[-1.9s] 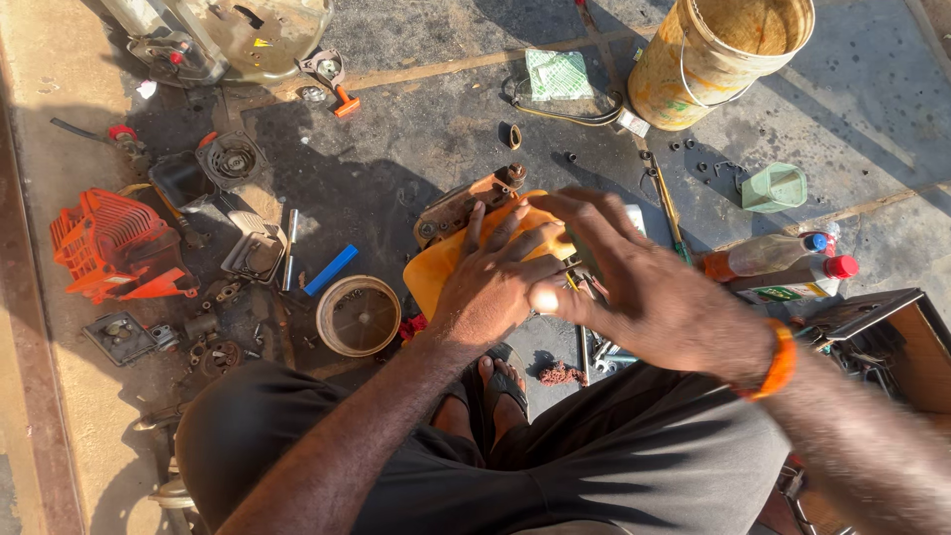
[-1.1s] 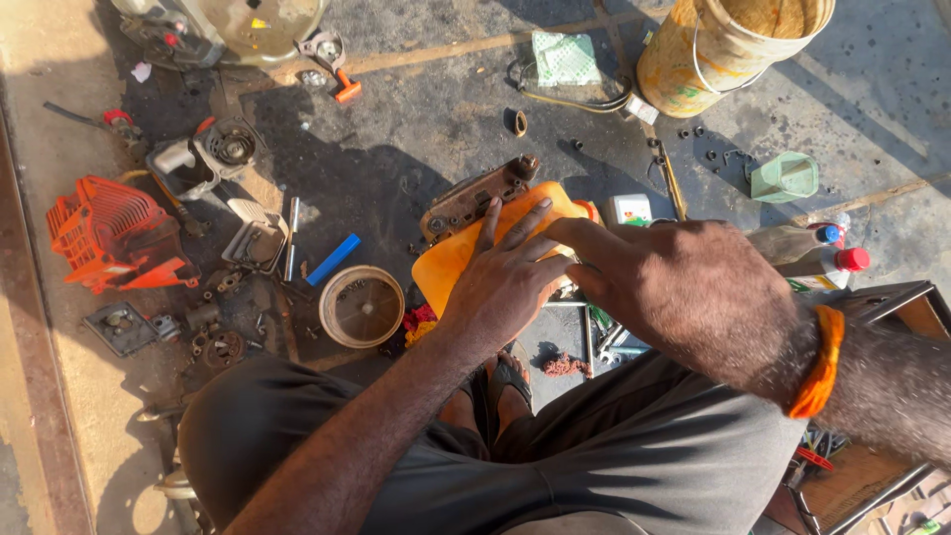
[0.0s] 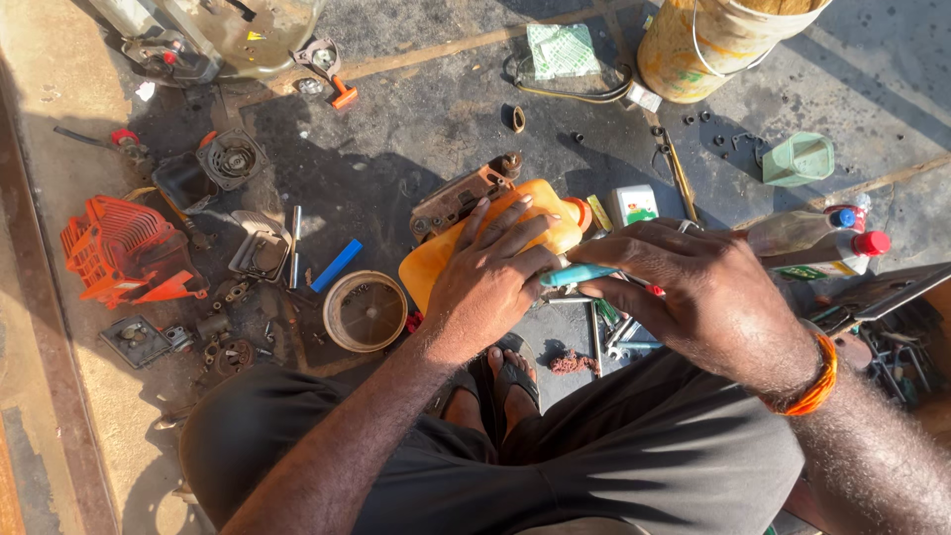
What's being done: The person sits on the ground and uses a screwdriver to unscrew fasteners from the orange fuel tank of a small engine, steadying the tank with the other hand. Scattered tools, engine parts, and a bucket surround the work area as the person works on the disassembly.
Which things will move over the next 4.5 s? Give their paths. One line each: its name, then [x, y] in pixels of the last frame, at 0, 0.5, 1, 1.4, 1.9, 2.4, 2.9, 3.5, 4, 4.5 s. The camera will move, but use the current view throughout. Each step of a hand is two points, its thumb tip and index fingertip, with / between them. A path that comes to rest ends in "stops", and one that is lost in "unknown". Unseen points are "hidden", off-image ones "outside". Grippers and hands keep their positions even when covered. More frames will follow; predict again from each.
teal T-handle screwdriver: [576, 275] [575, 266] [701, 221] [659, 257] [635, 250] [618, 241] [616, 248] [613, 256] [654, 244] [657, 251]
right hand: [598, 302]/[587, 260] [596, 293]/[594, 254] [704, 231]/[701, 233] [661, 257]/[653, 260] [635, 248]/[626, 249] [615, 242]/[612, 244] [612, 248]/[608, 248] [608, 257]/[606, 260] [647, 254]/[646, 243] [654, 272]/[655, 239]

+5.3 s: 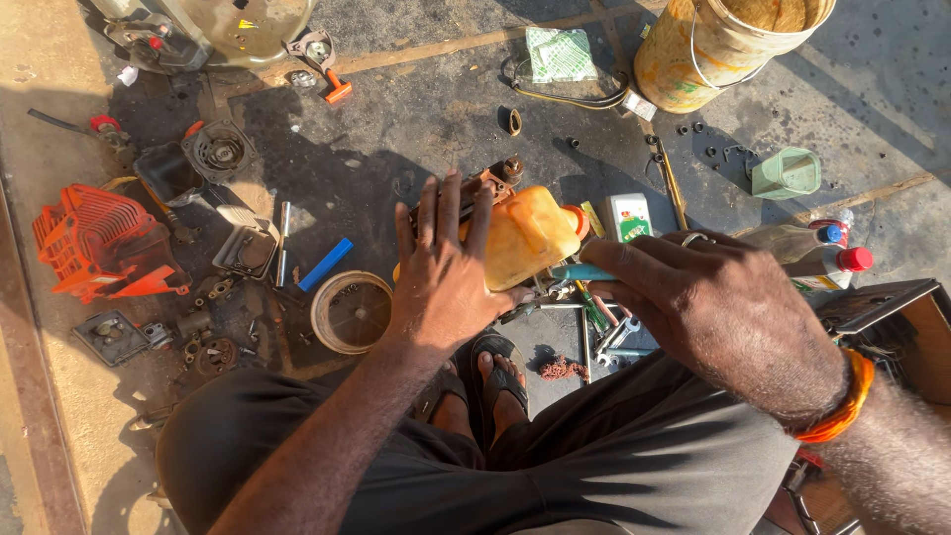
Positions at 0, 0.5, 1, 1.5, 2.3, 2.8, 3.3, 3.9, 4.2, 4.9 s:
small engine with orange fuel tank: [490, 242] [487, 243] [487, 244] [506, 258] [473, 235] [469, 239] [467, 238] [468, 235] [467, 236] [460, 241]
teal T-handle screwdriver: [582, 273] [579, 268] [609, 267] [609, 246] [589, 252] [572, 258] [585, 232] [578, 231] [564, 214] [484, 243]
left hand: [529, 300]/[491, 184] [518, 300]/[510, 189] [525, 305]/[507, 190] [534, 308]/[546, 217] [517, 279]/[492, 183] [546, 270]/[549, 256] [541, 265]/[549, 252] [537, 267]/[544, 255] [531, 270]/[537, 259] [480, 233]/[440, 158]
right hand: [607, 305]/[596, 251] [597, 289]/[570, 211] [591, 296]/[554, 210] [602, 281]/[603, 213] [545, 260]/[506, 158] [611, 298]/[505, 220] [557, 209]/[559, 179] [539, 216]/[534, 162] [549, 242]/[539, 180] [464, 264]/[461, 204]

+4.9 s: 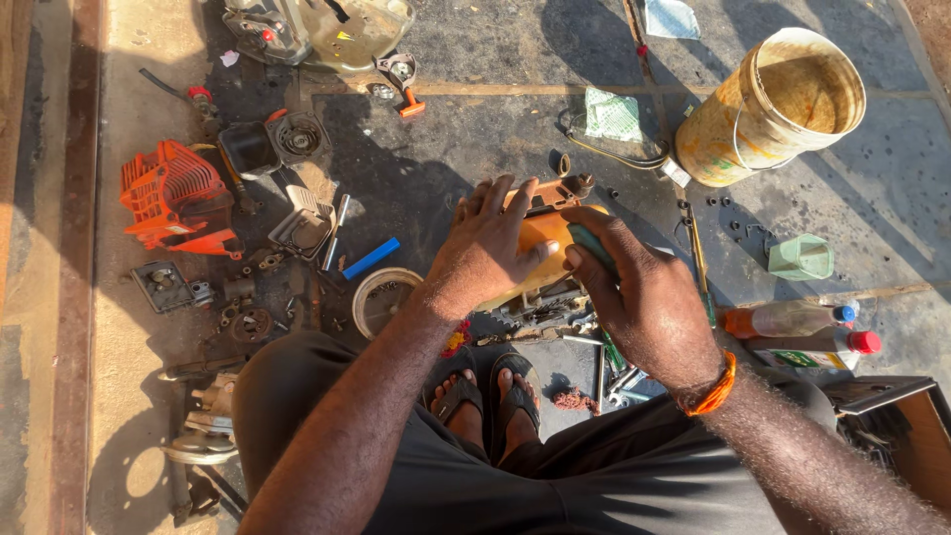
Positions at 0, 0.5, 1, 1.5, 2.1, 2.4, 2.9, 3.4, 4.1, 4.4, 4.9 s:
small engine with orange fuel tank: [530, 253] [538, 249] [539, 248] [551, 247] [564, 257] [555, 258] [557, 243] stops
teal T-handle screwdriver: [590, 247] [566, 248] hidden hidden [526, 308] [557, 311] [583, 277] [583, 282] [581, 288] [552, 293] [566, 260]
left hand: [550, 249]/[528, 177] [561, 273]/[526, 178] [557, 257]/[534, 175] [548, 272]/[559, 180] [562, 277]/[576, 202] [555, 293]/[577, 198] [591, 291]/[558, 185] [571, 295]/[561, 188] [567, 287]/[554, 183] [548, 273]/[557, 185] [564, 281]/[555, 182]
right hand: [570, 261]/[575, 211] [559, 258]/[573, 227] [529, 260]/[581, 237] [520, 255]/[570, 260] [512, 335]/[535, 290] [575, 343]/[545, 291] [561, 361]/[562, 298] [600, 302]/[562, 281] [570, 325]/[578, 261] [584, 308]/[539, 272] [578, 320]/[567, 283]

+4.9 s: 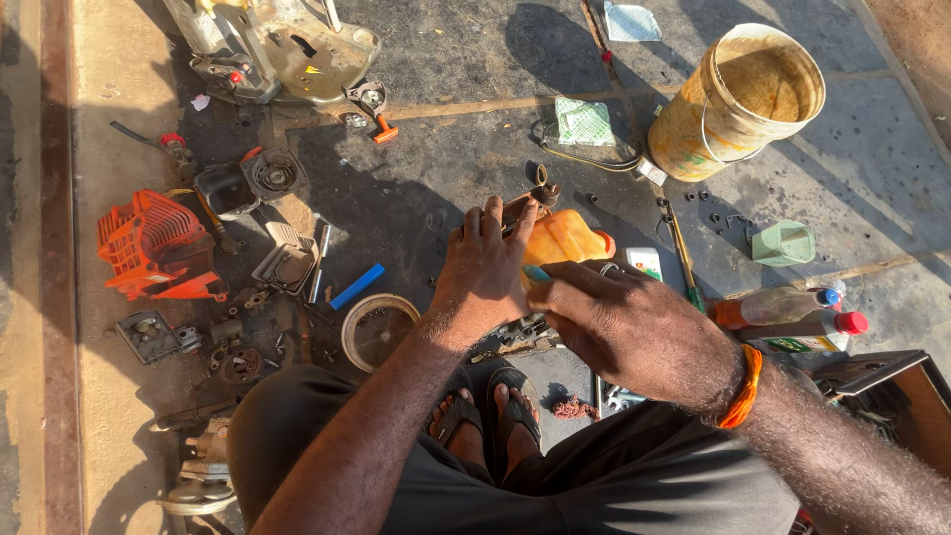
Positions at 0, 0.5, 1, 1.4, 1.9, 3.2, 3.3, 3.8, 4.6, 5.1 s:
teal T-handle screwdriver: [536, 276] [561, 289] [578, 276] [612, 275] [646, 274] [589, 283] [593, 282] [613, 276] [653, 265] [651, 223]
left hand: [544, 293]/[525, 197] [561, 297]/[521, 198] [550, 299]/[524, 199] [548, 309]/[524, 203] [542, 306]/[521, 199] [545, 301]/[522, 200] [546, 302]/[521, 200] [545, 308]/[525, 201] [571, 287]/[521, 199] [576, 265]/[533, 199]
right hand: [555, 335]/[540, 300] [560, 332]/[584, 270] [562, 296]/[554, 259] [656, 251]/[636, 240] [583, 298]/[579, 278] [583, 288]/[598, 268] [587, 295]/[594, 267] [588, 298]/[592, 275] [627, 262]/[636, 245] [619, 221]/[637, 205]

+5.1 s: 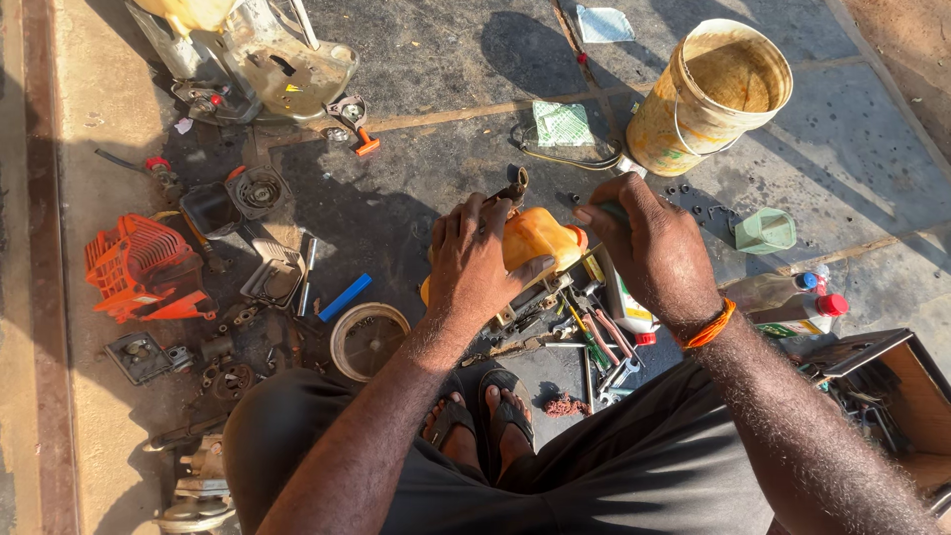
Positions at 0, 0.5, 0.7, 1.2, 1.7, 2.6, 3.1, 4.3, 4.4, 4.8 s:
teal T-handle screwdriver: [612, 218] [613, 216] [610, 217] [555, 278] [610, 255] [598, 234] [599, 243] [588, 245] [596, 241] [583, 244]
left hand: [550, 263]/[504, 201] [550, 263]/[504, 201] [552, 265]/[510, 200] [567, 290]/[560, 264] [567, 281]/[565, 268] [565, 286]/[556, 225] stops
right hand: [582, 218]/[598, 202] [587, 219]/[602, 203] [585, 221]/[603, 205] [556, 239]/[540, 203] [658, 258]/[572, 239] [587, 258]/[572, 167] [580, 231]/[581, 205] [652, 298]/[562, 228] [626, 256]/[598, 205] [593, 299]/[534, 197]

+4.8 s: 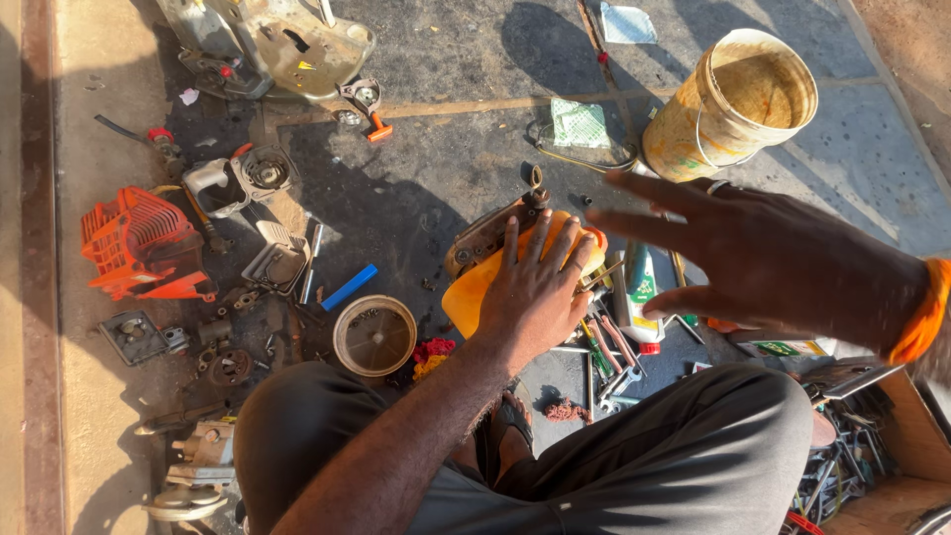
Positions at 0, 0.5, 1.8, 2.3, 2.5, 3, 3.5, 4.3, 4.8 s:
teal T-handle screwdriver: [635, 265] [639, 255] [619, 274] [649, 276] [625, 265] [642, 249] [635, 242] [632, 242] [639, 263]
right hand: [639, 322]/[586, 211] [621, 263]/[603, 202] [659, 316]/[625, 252] [658, 337]/[615, 232] [647, 298]/[605, 237] [684, 327]/[617, 245] [613, 235]/[610, 228] [612, 230]/[611, 227] [692, 320]/[613, 242]

